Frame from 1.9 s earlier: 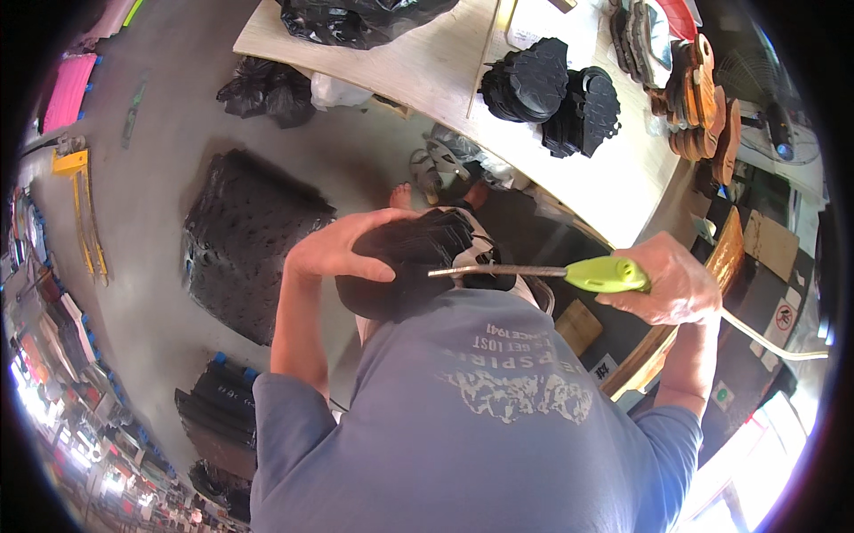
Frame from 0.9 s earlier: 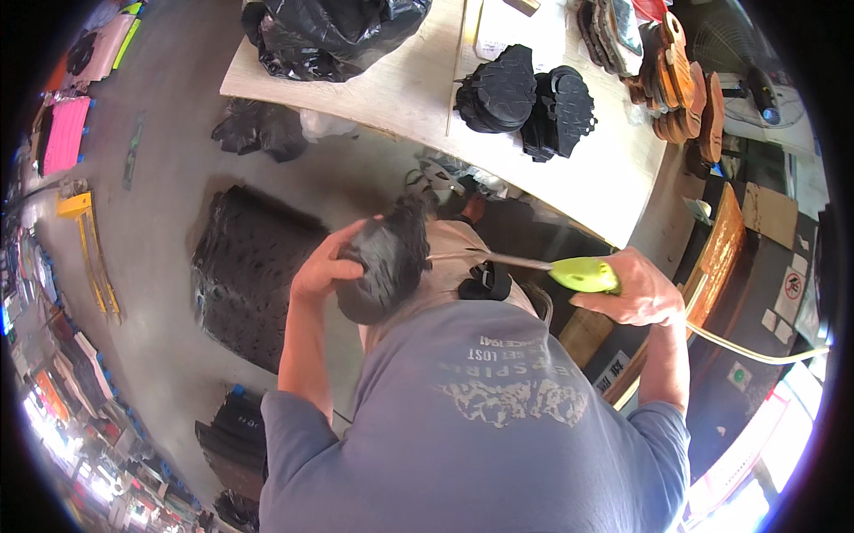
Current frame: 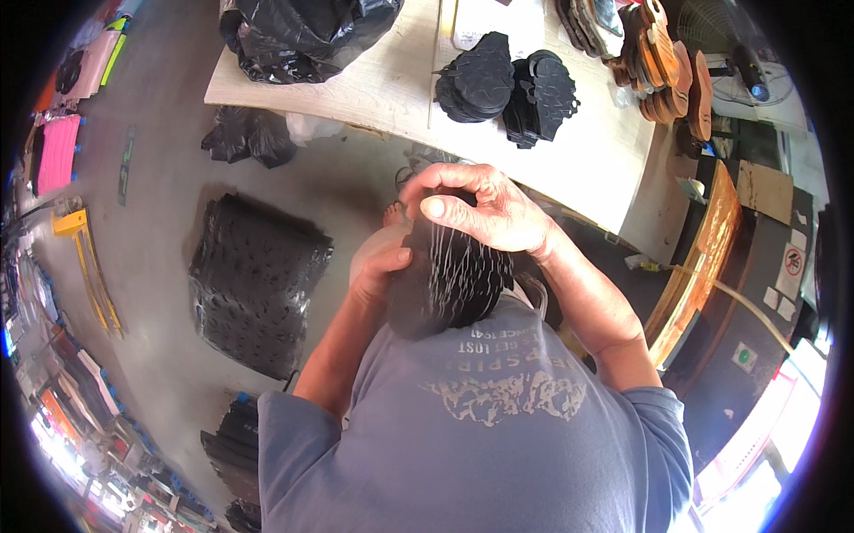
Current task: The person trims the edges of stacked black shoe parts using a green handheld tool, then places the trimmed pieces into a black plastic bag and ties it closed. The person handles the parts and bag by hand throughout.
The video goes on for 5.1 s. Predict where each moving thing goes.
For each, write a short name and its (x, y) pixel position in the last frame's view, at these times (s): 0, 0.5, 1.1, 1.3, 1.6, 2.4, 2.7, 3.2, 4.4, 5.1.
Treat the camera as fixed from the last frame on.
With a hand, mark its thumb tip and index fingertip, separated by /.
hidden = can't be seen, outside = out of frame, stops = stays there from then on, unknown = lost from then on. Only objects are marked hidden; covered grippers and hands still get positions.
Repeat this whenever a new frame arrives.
stack of black shoe parts: (447, 269) (441, 241) (447, 196) (471, 177) (466, 122) (488, 71) (486, 73) (491, 76) (507, 67) (493, 65)
smaller stack of black shoe parts: hidden hidden hidden hidden hidden hidden hidden hidden (591, 114) (598, 95)
left hand: (400, 248)/(443, 227) (420, 233)/(441, 195) (442, 211)/(442, 166) (478, 194)/(462, 142) (470, 133)/(457, 105) (498, 69)/(482, 68) (483, 45)/(476, 43) (462, 36)/(485, 41) (513, 69)/(508, 33) (570, 111)/(564, 106)
right hand: (421, 212)/(407, 205) (441, 213)/(445, 142) (478, 180)/(498, 130) (487, 160)/(505, 124) (510, 143)/(519, 101) (493, 89)/(523, 79) (488, 87)/(520, 76) (503, 85)/(516, 78) (604, 130)/(582, 115) (622, 86)/(610, 72)

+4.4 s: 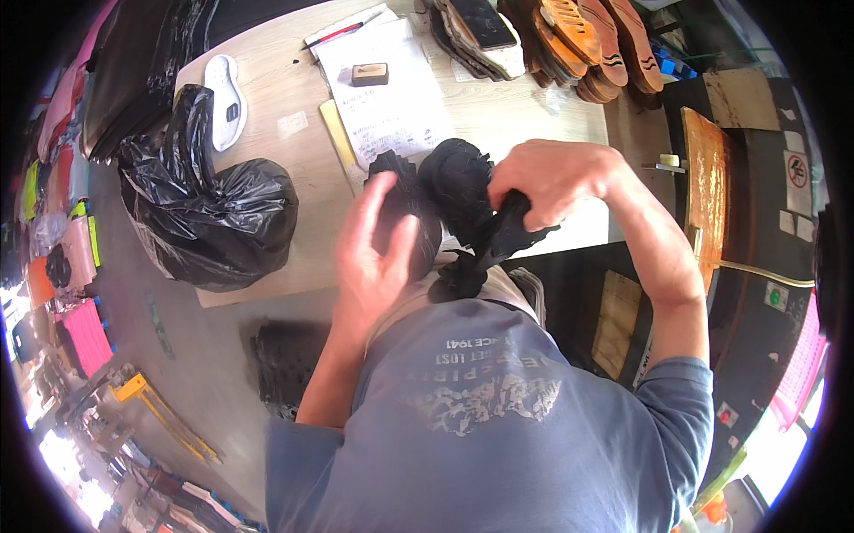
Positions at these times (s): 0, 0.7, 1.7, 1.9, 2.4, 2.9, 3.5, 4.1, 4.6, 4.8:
smaller stack of black shoe parts: (504, 233) (502, 212) (468, 205) (464, 205) (471, 201) stops
left hand: (411, 221)/(387, 178) (485, 230)/(483, 209) (389, 208)/(372, 188) (394, 203)/(372, 184) (396, 214)/(363, 183) (396, 211)/(366, 179) (385, 217)/(374, 188) (379, 225)/(367, 200) (432, 215)/(429, 181) (450, 197)/(448, 161)
right hand: (532, 219)/(506, 206) (529, 169)/(518, 122) (460, 184)/(482, 143) (460, 185)/(482, 147) (472, 185)/(492, 141) (435, 243)/(433, 211) (429, 236)/(421, 193) (416, 241)/(412, 192) (489, 206)/(487, 188) (512, 231)/(522, 201)

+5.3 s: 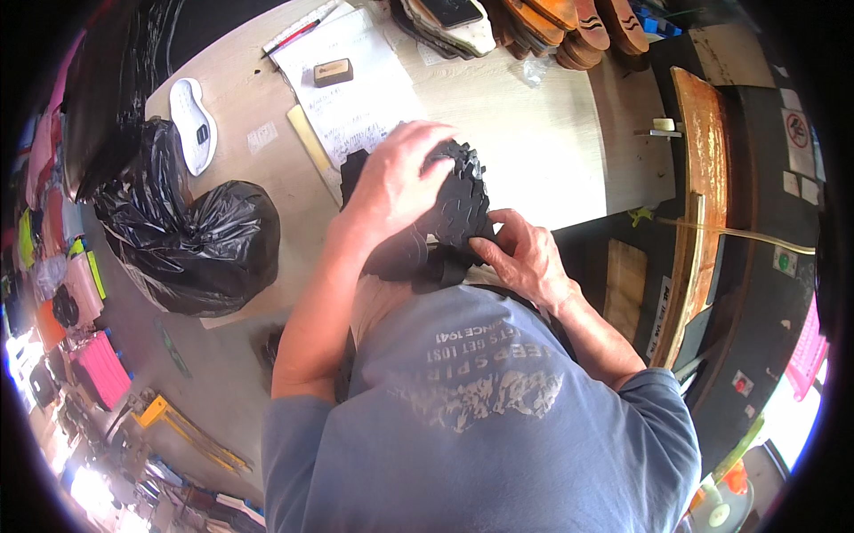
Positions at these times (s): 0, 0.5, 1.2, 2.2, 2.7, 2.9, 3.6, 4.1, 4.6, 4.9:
small curved black piece: hidden hidden hidden (439, 277) (451, 246) (453, 257) (448, 271) (448, 263) (444, 268) (440, 267)
left hand: (440, 162)/(447, 132) (332, 245)/(316, 222) (314, 249)/(326, 235) (302, 253)/(310, 238) (401, 272)/(357, 208) (405, 270)/(368, 210) (392, 271)/(355, 217) (393, 277)/(363, 221) (396, 273)/(364, 217) (385, 258)/(355, 211)
right hand: (480, 248)/(493, 221) (488, 258)/(498, 224) (444, 285)/(435, 268) (433, 288)/(445, 290) (453, 255)/(451, 260) (462, 267)/(463, 271) (461, 278)/(460, 287) (457, 274)/(455, 281) (452, 277)/(450, 282) (445, 277)/(443, 280)

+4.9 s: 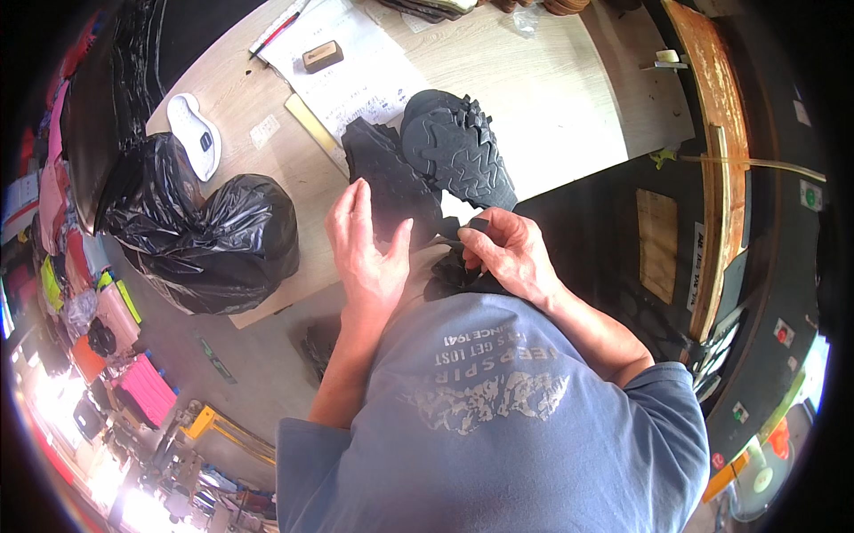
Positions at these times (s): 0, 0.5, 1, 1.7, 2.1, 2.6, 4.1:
small curved black piece: (460, 227) (460, 214) (464, 190) hidden hidden hidden hidden
left hand: (403, 225)/(363, 181) (399, 215)/(351, 171) (393, 207)/(354, 174) (359, 204)/(342, 185) (364, 185)/(338, 165) (374, 90)/(369, 70) (375, 173)/(332, 138)
right hand: (466, 235)/(466, 240) (464, 224)/(465, 227) (469, 203)/(468, 206) (438, 218)/(440, 195) (487, 159)/(520, 120) (514, 160)/(511, 147) (441, 116)/(461, 104)

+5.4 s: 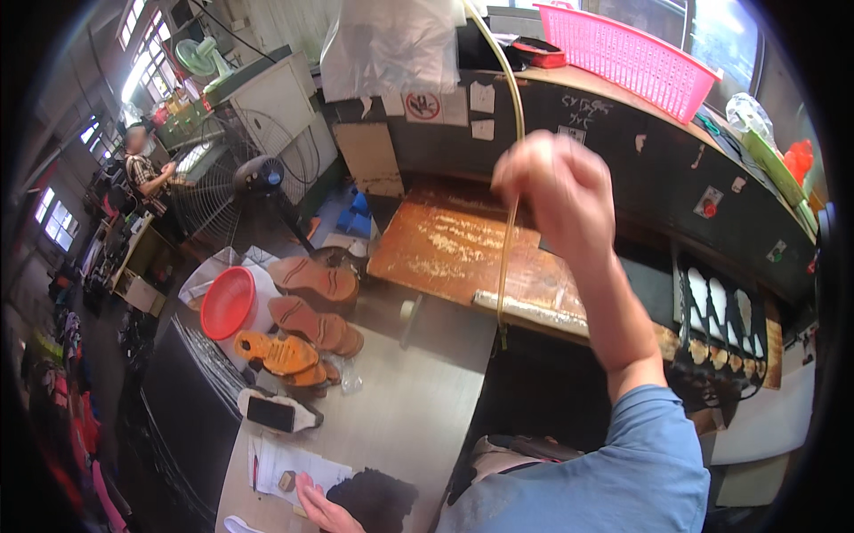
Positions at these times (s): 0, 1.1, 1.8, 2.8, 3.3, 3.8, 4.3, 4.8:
black plastic bag: (491, 51) (509, 46) (435, 316) (407, 461) (436, 504) (455, 524) (461, 484) (457, 448)
left hand: (309, 487)/(300, 478) (359, 444)/(357, 433) (459, 384)/(448, 373) (446, 494)/(429, 480) (439, 514)/(422, 492) outside/(452, 527) (439, 501)/(463, 495) (455, 478)/(428, 484)
right hand: (530, 164)/(517, 192) (522, 72)/(544, 78) (491, 436)/(498, 425) (413, 381)/(391, 385) (449, 448)/(425, 449) (477, 469)/(463, 472) (478, 424)/(493, 420) (477, 406)/(469, 402)

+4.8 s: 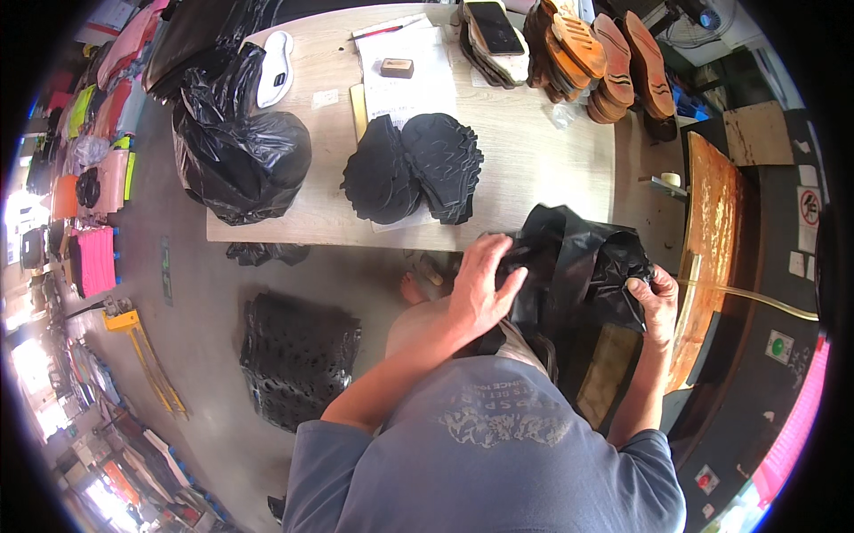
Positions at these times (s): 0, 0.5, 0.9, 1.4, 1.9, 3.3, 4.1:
black plastic bag: (576, 270) (534, 255) (558, 247) (591, 248) (539, 251) (511, 314) (493, 306)
left hand: (521, 273)/(508, 242) (544, 280)/(538, 281) (497, 235)/(514, 235) (551, 330)/(534, 249) (486, 277)/(510, 259) (446, 286)/(457, 267) (403, 280)/(431, 279)
right hand: (625, 283)/(629, 273) (552, 297)/(547, 289) (627, 256)/(618, 247) (664, 254)/(659, 251) (567, 306)/(570, 280) (592, 312)/(593, 287) (581, 280)/(578, 248)

